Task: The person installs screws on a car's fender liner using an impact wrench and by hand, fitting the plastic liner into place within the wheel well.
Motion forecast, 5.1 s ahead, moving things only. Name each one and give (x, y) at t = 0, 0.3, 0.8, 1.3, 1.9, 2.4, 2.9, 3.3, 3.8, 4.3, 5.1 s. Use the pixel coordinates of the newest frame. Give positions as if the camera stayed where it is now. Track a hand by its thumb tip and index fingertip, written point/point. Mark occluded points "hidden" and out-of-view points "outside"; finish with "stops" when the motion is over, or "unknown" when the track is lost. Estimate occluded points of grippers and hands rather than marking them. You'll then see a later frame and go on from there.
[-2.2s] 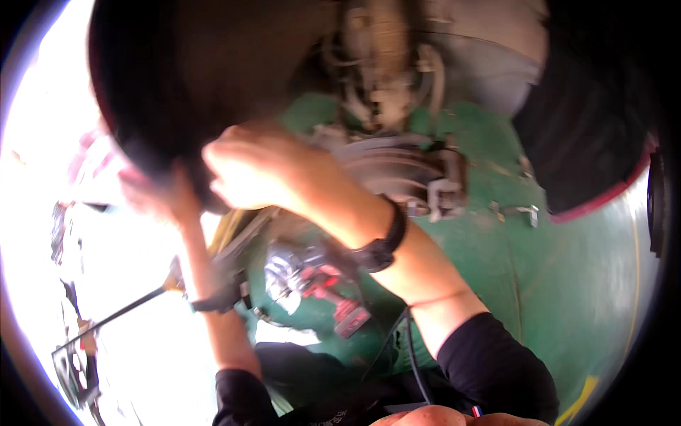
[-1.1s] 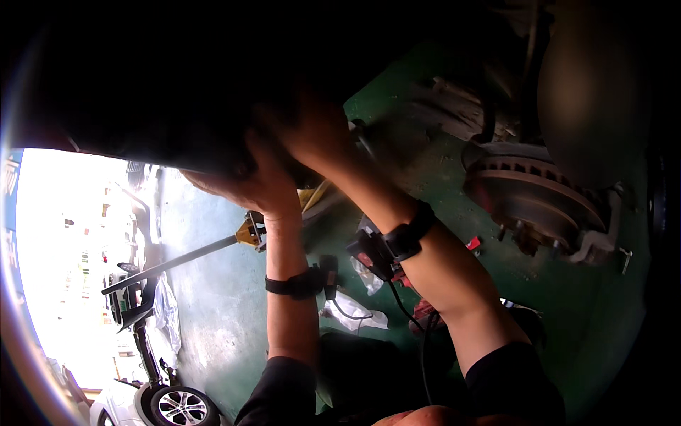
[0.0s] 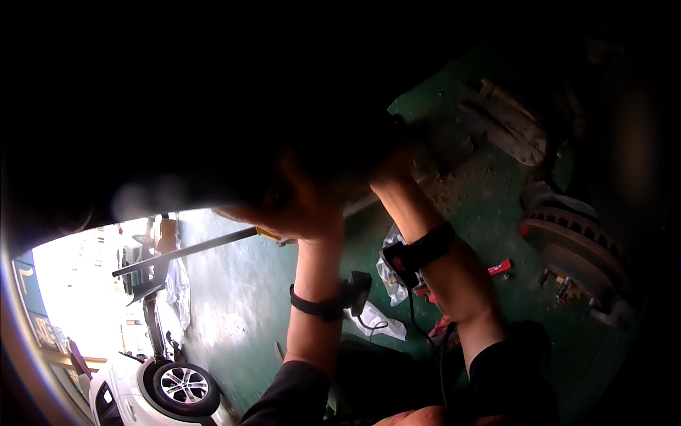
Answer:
red cordless impact wrench: (436, 314) (436, 314) (423, 312) (423, 310) (431, 302) (438, 302) stops
left hand: (275, 156)/(201, 190) (264, 144)/(190, 164) unknown
right hand: (364, 131)/(363, 125) (387, 140)/(379, 150) (415, 260)/(416, 255) (413, 270)/(412, 263) (419, 271)/(409, 266) (357, 267)/(353, 253) (324, 100)/(330, 98) (310, 20)/(318, 1) (261, 19)/(260, 9) (266, 33)/(267, 11) (261, 28)/(266, 9)

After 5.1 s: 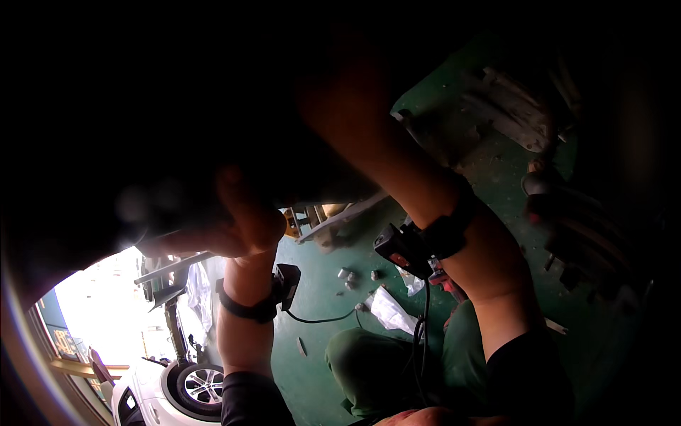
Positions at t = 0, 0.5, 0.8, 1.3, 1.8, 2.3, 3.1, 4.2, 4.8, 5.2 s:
red cordless impact wrench: (449, 286) (449, 286) (449, 286) (449, 286) (449, 286) (449, 286) (466, 277) (496, 317) (485, 327) (498, 342)
small dark screw: hidden hidden hidden hidden hidden (363, 240) (358, 226) (382, 207) (365, 203) (393, 167)
right hand: (271, 39)/(274, 21) (270, 44)/(269, 18) (265, 48)/(258, 8) (261, 48)/(259, 17) (361, 59)/(358, 55) (406, 250)/(398, 236) (456, 287)/(459, 277) (478, 314)/(496, 281) (464, 321)/(483, 288) (481, 330)/(497, 290)

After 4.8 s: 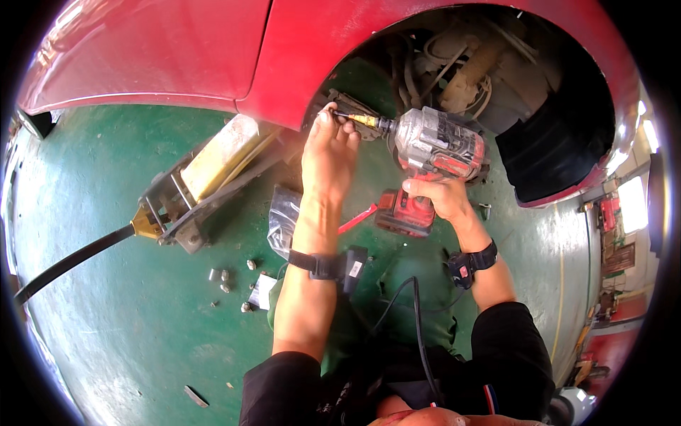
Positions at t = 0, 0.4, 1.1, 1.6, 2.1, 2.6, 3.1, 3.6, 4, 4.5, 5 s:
red cordless impact wrench: (429, 168) (444, 160) (415, 98) (402, 84) (397, 85) (394, 83) (392, 81) (396, 82) stops
small dark screw: (333, 111) (359, 86) hidden hidden hidden hidden hidden hidden hidden hidden hidden
left hand: (322, 112)/(334, 105) (350, 87)/(361, 81) (358, 2)/(365, 1) outside outside outside outside outside outside outside outside
right hand: (408, 186)/(406, 165) (428, 170)/(421, 150) (396, 101)/(393, 88) (387, 83)/(385, 78) (378, 86)/(375, 80) (373, 88)/(369, 78) (373, 89)/(367, 76) (378, 88)/(374, 76) (381, 86)/(378, 77) (383, 82)/(384, 78) (379, 86)/(375, 79)

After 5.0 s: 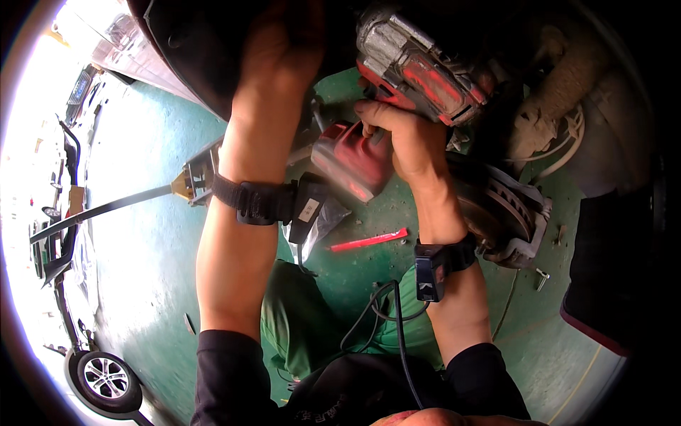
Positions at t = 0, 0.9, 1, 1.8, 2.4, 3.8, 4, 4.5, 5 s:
left hand: outside outside outside outside outside outside outside outside/(265, 2) outside

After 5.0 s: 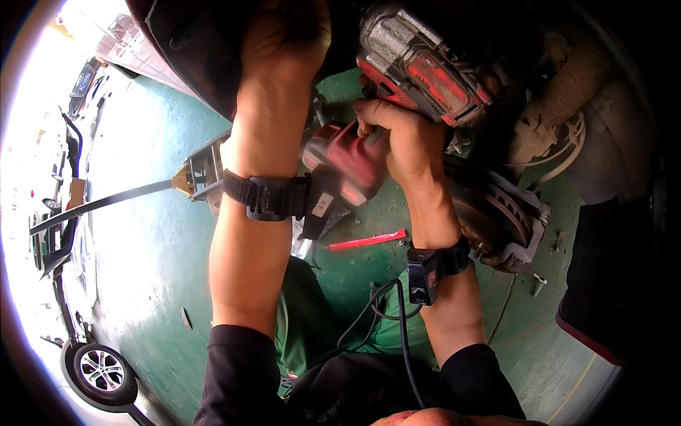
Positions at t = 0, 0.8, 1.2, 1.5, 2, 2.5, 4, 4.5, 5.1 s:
red cordless impact wrench: (398, 94) (397, 95) (393, 96) (387, 102) (378, 107) (387, 105) (384, 102) (393, 100) (404, 101)
right hand: (364, 107)/(362, 87) (367, 108)/(363, 86) (360, 108)/(359, 92) (353, 113)/(353, 97) (344, 113)/(342, 105) (348, 110)/(353, 91) (353, 109)/(359, 91) (357, 108)/(362, 86) (363, 106)/(368, 90)

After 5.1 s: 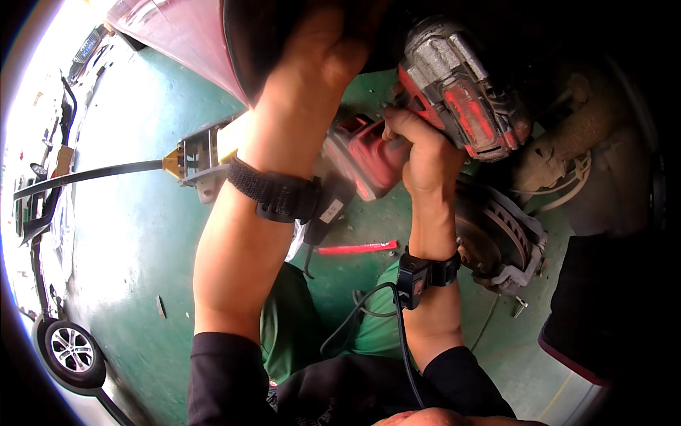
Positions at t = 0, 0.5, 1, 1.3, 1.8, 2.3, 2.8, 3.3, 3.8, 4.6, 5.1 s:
red cordless impact wrench: (432, 113) (442, 111) (437, 108) (448, 108) (446, 108) (439, 107) (435, 116) (423, 109) (423, 105) (425, 97) (431, 98)
left hand: outside outside outside outside outside outside outside (301, 113)/(321, 119) (291, 138)/(302, 142) (327, 127)/(345, 145) (344, 135)/(355, 154)
right hand: (390, 111)/(397, 96) (404, 106)/(410, 86) (399, 104)/(404, 83) (413, 106)/(420, 85) (407, 106)/(415, 82) (398, 107)/(405, 81) (393, 116)/(402, 91) (380, 104)/(388, 85) (376, 100)/(385, 81) (376, 93)/(389, 73) (383, 92)/(392, 77)

